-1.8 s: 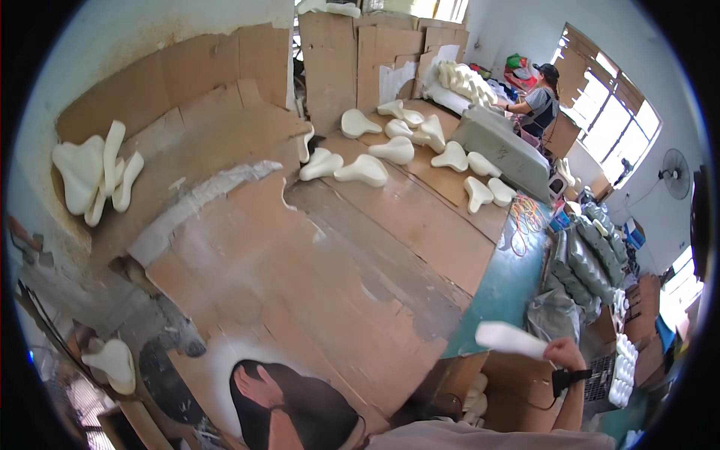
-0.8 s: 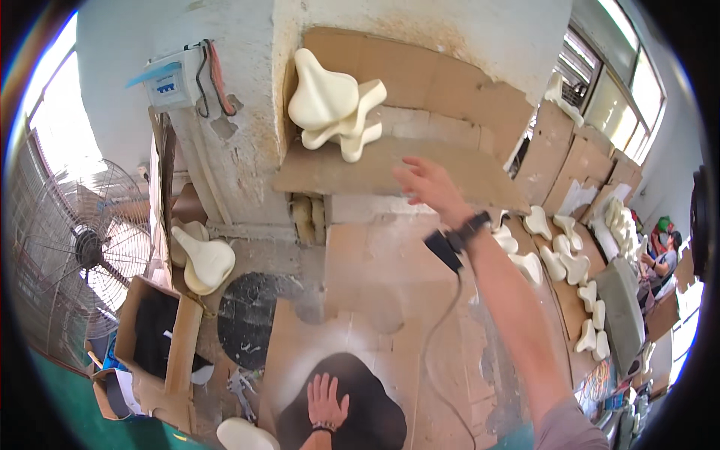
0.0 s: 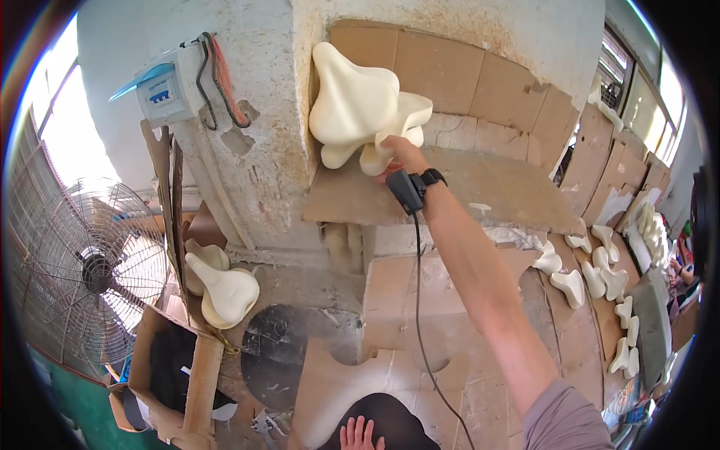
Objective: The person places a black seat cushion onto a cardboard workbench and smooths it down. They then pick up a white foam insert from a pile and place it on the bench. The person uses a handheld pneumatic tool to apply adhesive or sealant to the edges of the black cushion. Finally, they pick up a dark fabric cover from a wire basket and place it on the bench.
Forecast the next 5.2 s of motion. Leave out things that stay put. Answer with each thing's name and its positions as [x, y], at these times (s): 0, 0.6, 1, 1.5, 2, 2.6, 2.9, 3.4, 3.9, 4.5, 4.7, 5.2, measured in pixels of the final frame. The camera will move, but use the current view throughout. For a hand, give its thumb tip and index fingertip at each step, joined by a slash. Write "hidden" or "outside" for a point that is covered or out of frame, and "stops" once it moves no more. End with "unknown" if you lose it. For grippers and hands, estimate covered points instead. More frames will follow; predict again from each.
bunch of white foam saddle inserts: [366, 110] [382, 131] [405, 393] outside hidden hidden hidden hidden hidden hidden hidden hidden
left hand: [383, 438]/[371, 421] [379, 439]/[367, 422] [323, 437]/[318, 413] outside unknown
right hand: [380, 139]/[380, 145] [413, 189]/[408, 177] [470, 424]/[457, 402] outside unknown

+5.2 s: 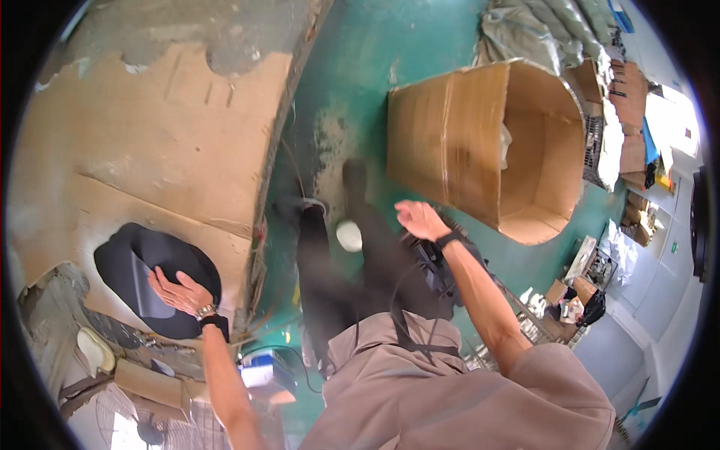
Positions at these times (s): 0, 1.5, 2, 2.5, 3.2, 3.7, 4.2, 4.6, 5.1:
white foam saddle insert: [349, 236] [349, 236] [357, 242] [317, 193] [565, 144] hidden hidden hidden hidden
tall open cardboard box: [489, 148] [489, 148] [489, 148] [489, 148] [530, 162] [533, 120] [474, 46] [433, 92] [433, 92]
left hand: [177, 272]/[156, 268] [142, 283]/[126, 275] [153, 285]/[130, 279] [160, 282]/[140, 277] [176, 275]/[156, 272] [165, 262]/[146, 260] [175, 265]/[152, 263] [175, 260]/[153, 259] [169, 277]/[146, 277]
right hand: [401, 215]/[396, 208] [350, 209]/[351, 207] [343, 231]/[344, 229] [337, 201]/[341, 185] [470, 207]/[479, 204] [492, 118]/[499, 125] [406, 131]/[402, 128] [358, 197]/[357, 185] [291, 224]/[294, 215]

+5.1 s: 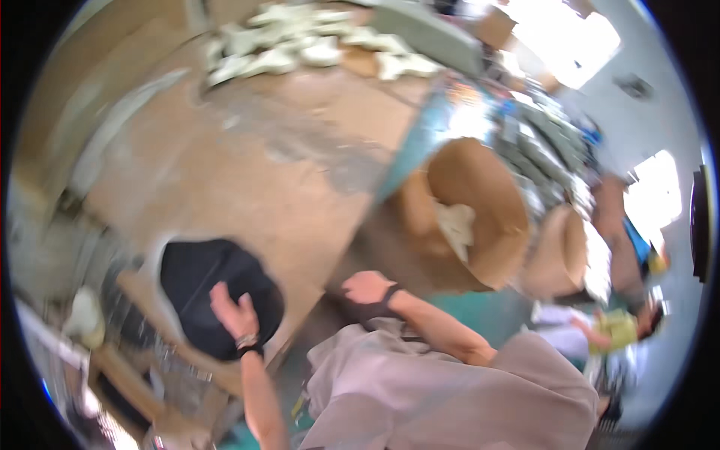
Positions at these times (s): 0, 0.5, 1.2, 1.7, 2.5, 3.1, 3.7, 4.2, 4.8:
left hand: [244, 297]/[226, 286] [254, 362]/[250, 359] [305, 362]/[303, 360] [286, 364]/[286, 361] [237, 348]/[233, 344] [249, 328]/[225, 331] [224, 338]/[214, 339] [243, 356]/[240, 352] [243, 344]/[248, 344]
right hand: [351, 295]/[353, 292] [324, 268]/[320, 264] [339, 319]/[346, 312] [336, 314]/[341, 309] [290, 264]/[289, 258] [244, 302]/[225, 299] [247, 267]/[230, 248] [244, 289]/[224, 277] [246, 299]/[223, 286]

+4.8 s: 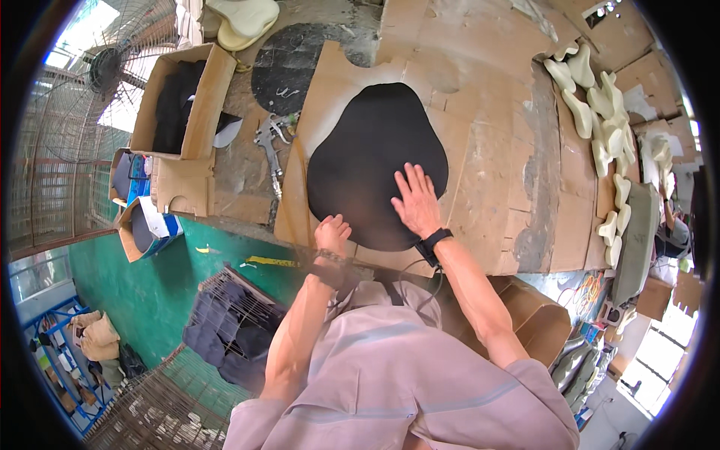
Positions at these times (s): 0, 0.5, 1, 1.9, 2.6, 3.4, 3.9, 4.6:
stack of black fabric seat covers: [377, 169] [380, 168] [381, 168] [376, 180] [367, 179] [361, 181] [370, 182] [369, 183]
left hand: [336, 214]/[332, 214] [344, 203]/[337, 204] [333, 204]/[336, 206] [326, 210]/[312, 206] [318, 215]/[325, 211] [314, 180]/[305, 171] [358, 153]/[343, 131] [347, 159]/[330, 140]
right hand: [395, 204]/[398, 176] [384, 230]/[382, 199] [381, 213]/[383, 201] [376, 227]/[383, 209] [407, 188]/[418, 181] [408, 180]/[417, 179] [404, 184]/[414, 185] [404, 185]/[414, 185]

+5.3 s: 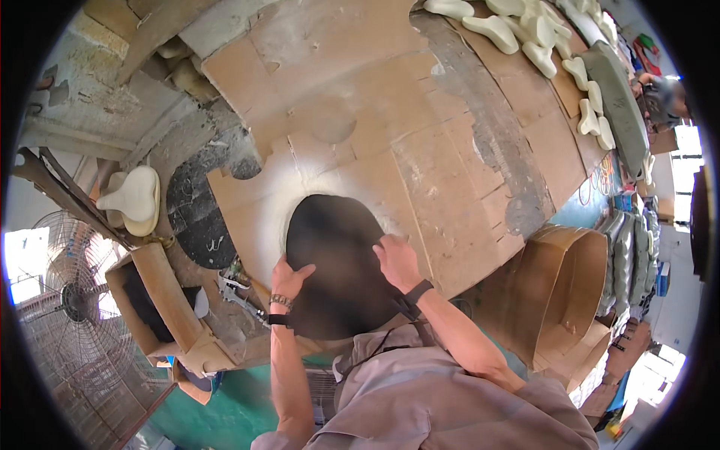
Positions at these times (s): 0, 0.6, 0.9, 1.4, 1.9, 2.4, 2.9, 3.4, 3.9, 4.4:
left hand: [312, 267]/[290, 252] [308, 266]/[296, 252] [308, 267]/[296, 252] [310, 268]/[296, 253] [310, 261]/[292, 252] [312, 258]/[287, 248] [321, 263]/[297, 250] [321, 254]/[291, 245] [324, 267]/[300, 252] [315, 259]/[290, 242]
right hand: [376, 249]/[382, 243] [363, 248]/[368, 233] [343, 235]/[354, 218] [334, 250]/[337, 231] [336, 233]/[343, 215] [340, 231]/[350, 212] [352, 235]/[360, 216] [349, 236]/[357, 210] [351, 244]/[355, 213] [343, 251]/[349, 229]

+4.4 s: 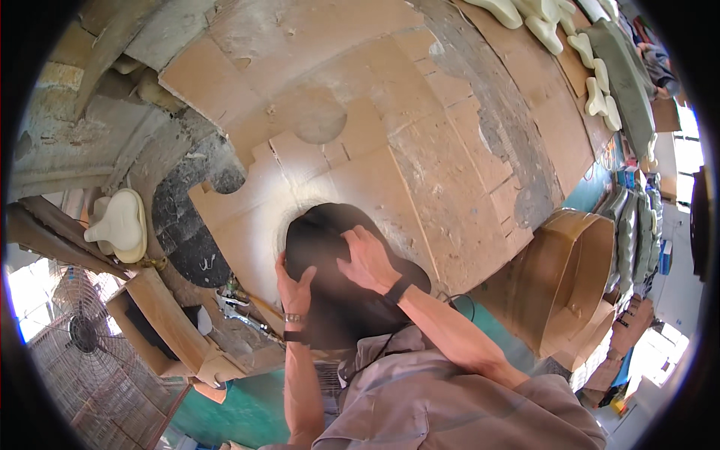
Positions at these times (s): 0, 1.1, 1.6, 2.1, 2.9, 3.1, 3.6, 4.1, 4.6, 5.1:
stack of black fabric seat covers: [344, 279] [348, 281] [347, 281] [347, 283] [353, 283] [357, 286] [361, 307] [351, 310] [332, 274] [331, 272]
left hand: [312, 270]/[284, 252] [326, 260]/[294, 245] [327, 264]/[298, 249] [322, 262]/[292, 247] [348, 251]/[315, 241] [354, 266]/[327, 249] [356, 303]/[327, 283] [325, 323]/[305, 298] [302, 301]/[279, 289] [314, 316]/[293, 314]
right hand: [341, 261]/[345, 237] [352, 258]/[359, 234] [350, 255]/[359, 218] [348, 254]/[355, 230] [363, 250]/[373, 221] [363, 255]/[373, 215] [369, 288]/[359, 255] [378, 310]/[373, 287] [321, 232]/[323, 209] [318, 228]/[329, 197]

